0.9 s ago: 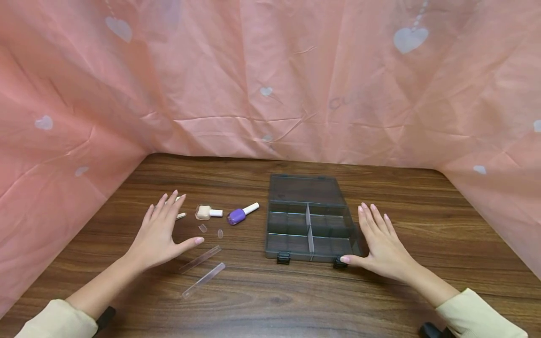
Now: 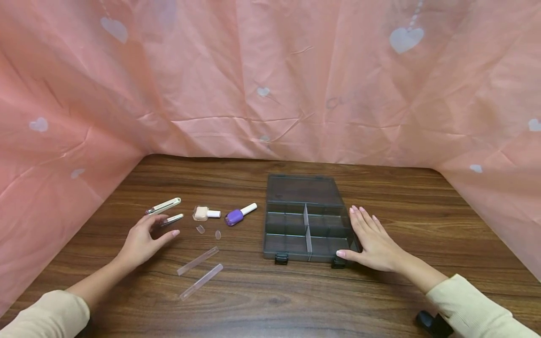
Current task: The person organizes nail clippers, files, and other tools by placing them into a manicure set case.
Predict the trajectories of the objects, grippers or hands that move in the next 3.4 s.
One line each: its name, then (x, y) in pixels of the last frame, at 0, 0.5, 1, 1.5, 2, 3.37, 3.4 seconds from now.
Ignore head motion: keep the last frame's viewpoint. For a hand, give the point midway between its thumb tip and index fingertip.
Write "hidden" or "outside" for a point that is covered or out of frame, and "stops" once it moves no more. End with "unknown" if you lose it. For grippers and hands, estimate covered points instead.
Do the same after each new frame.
small white nail clipper: (172, 220) (172, 220) (172, 219) (173, 219) (172, 220) (212, 217) (214, 218)
left hand: (177, 225) (170, 224) (170, 225) (169, 225) (168, 222) (208, 221) (208, 221)

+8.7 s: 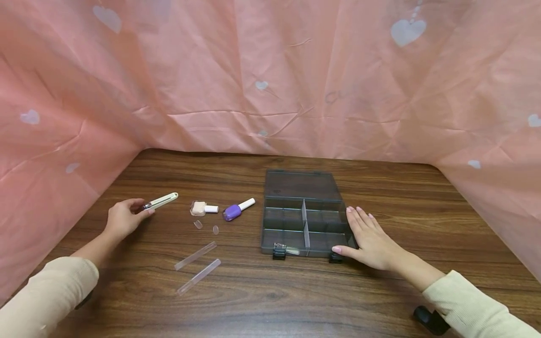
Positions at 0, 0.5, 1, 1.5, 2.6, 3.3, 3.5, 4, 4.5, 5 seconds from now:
large white nail clipper: (161, 201) (160, 202) (161, 200) (164, 200) (173, 198) (193, 201) (199, 203) (216, 212) (237, 223) (255, 229)
left hand: (155, 205) (154, 208) (156, 207) (159, 205) (165, 199) (185, 204) (191, 206) (208, 213) (228, 223) (246, 229)

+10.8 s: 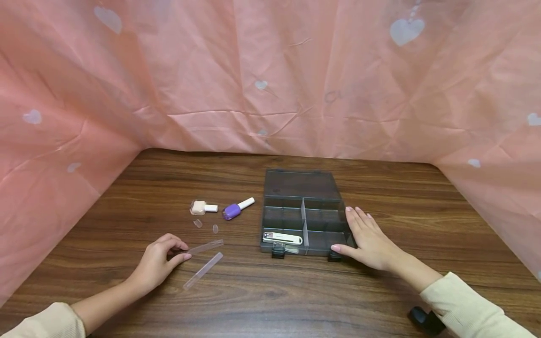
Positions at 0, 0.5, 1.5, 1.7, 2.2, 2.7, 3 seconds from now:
clear glass nail file: (200, 249) (199, 248) (203, 243) (205, 239) (219, 231) (238, 221) hidden
left hand: (194, 254) (193, 251) (197, 247) (199, 244) (212, 234) (231, 225) unknown

